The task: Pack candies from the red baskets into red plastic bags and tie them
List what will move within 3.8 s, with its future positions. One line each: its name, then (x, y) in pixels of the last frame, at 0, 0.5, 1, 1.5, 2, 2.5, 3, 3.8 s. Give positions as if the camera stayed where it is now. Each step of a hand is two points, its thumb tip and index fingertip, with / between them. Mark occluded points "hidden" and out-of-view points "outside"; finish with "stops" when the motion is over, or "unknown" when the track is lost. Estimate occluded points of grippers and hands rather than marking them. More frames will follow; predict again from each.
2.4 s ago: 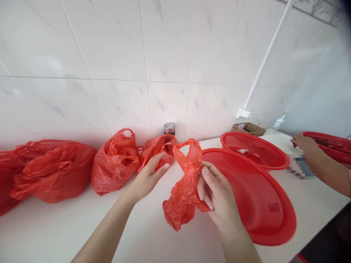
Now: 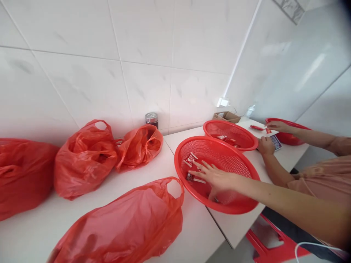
red plastic bag: hidden hidden (126, 236) (124, 229) (125, 230) (112, 243) outside outside
handful of red and white candies: (191, 165) (186, 164) (135, 207) (145, 212) (145, 212) (145, 212) hidden hidden
dark red wrapped candy: hidden (208, 190) (208, 190) (197, 161) (168, 192) (105, 257) hidden hidden
right hand: (211, 202)/(190, 170) (183, 172)/(181, 164) (134, 203)/(136, 203) (183, 168)/(182, 171) unknown

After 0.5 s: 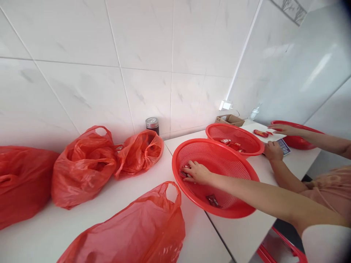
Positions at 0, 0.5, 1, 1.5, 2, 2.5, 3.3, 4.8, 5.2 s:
red plastic bag: hidden (120, 255) (118, 247) (119, 249) outside outside outside (96, 252) (112, 228)
handful of red and white candies: (186, 172) (128, 225) (142, 226) (142, 226) (142, 226) hidden hidden hidden hidden
dark red wrapped candy: (212, 200) (212, 200) (198, 169) (166, 204) outside hidden hidden hidden hidden
right hand: (183, 179)/(182, 171) (128, 219)/(131, 217) (182, 178)/(182, 181) unknown

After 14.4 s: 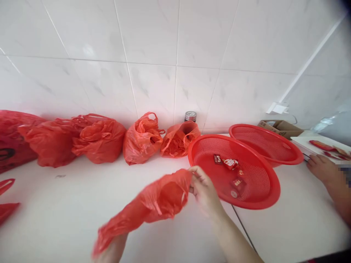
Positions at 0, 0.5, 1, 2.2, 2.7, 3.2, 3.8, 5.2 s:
red plastic bag: (151, 205) (167, 195) (167, 213) hidden hidden (172, 213) (179, 218) (168, 211)
handful of brown, red and white candies: (227, 161) (227, 161) (227, 161) hidden (214, 160) (215, 161) (183, 200) (174, 197)
handful of red candy packets: (237, 187) (237, 187) (237, 187) (237, 187) (237, 187) (237, 187) (237, 187) (230, 179)
left hand: (127, 217)/(134, 212) (140, 204)/(135, 179) (145, 187)/(152, 181) unknown
right hand: (187, 175)/(188, 178) (170, 161)/(170, 161) (163, 167)/(162, 161) (216, 172)/(205, 158) (217, 165)/(210, 156) (218, 166)/(212, 159) (189, 203)/(180, 193) (228, 186)/(230, 173)

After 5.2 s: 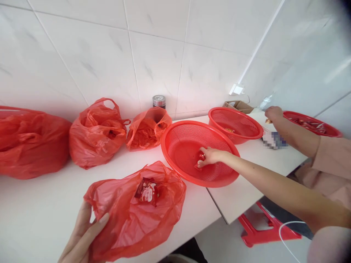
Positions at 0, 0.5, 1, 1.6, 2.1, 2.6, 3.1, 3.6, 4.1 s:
red plastic bag: (137, 212) (136, 212) (118, 218) (90, 219) (86, 203) (81, 200) (74, 222) (86, 225) (95, 200)
handful of brown, red and white candies: (147, 191) (147, 191) (147, 191) (131, 189) hidden hidden hidden hidden hidden
handful of red candy packets: (201, 160) (192, 147) (110, 227) hidden hidden hidden hidden hidden hidden
left hand: (111, 217)/(94, 195) (109, 217)/(87, 192) (61, 225)/(59, 210) outside outside outside (81, 167)/(90, 130) (92, 142)/(107, 165) (98, 180)/(105, 181)
right hand: (199, 167)/(201, 154) (190, 153)/(190, 146) (163, 205)/(158, 200) (162, 171)/(161, 173) (151, 135)/(137, 142) (128, 82)/(121, 91) (97, 122)/(76, 120) (113, 150)/(101, 149) (112, 151)/(103, 142)

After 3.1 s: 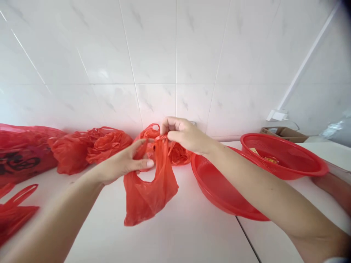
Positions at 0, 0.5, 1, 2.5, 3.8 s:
red plastic bag: (149, 188) (149, 197) (152, 186) (156, 186) (152, 187)
left hand: (154, 161)/(155, 143) (158, 149)/(160, 165) (154, 174)/(158, 176) (139, 173)/(141, 176) (149, 179)/(148, 182)
right hand: (167, 139)/(162, 137) (166, 156)/(160, 154) (165, 157)/(160, 151) (167, 169)/(168, 171) (173, 166)/(173, 166)

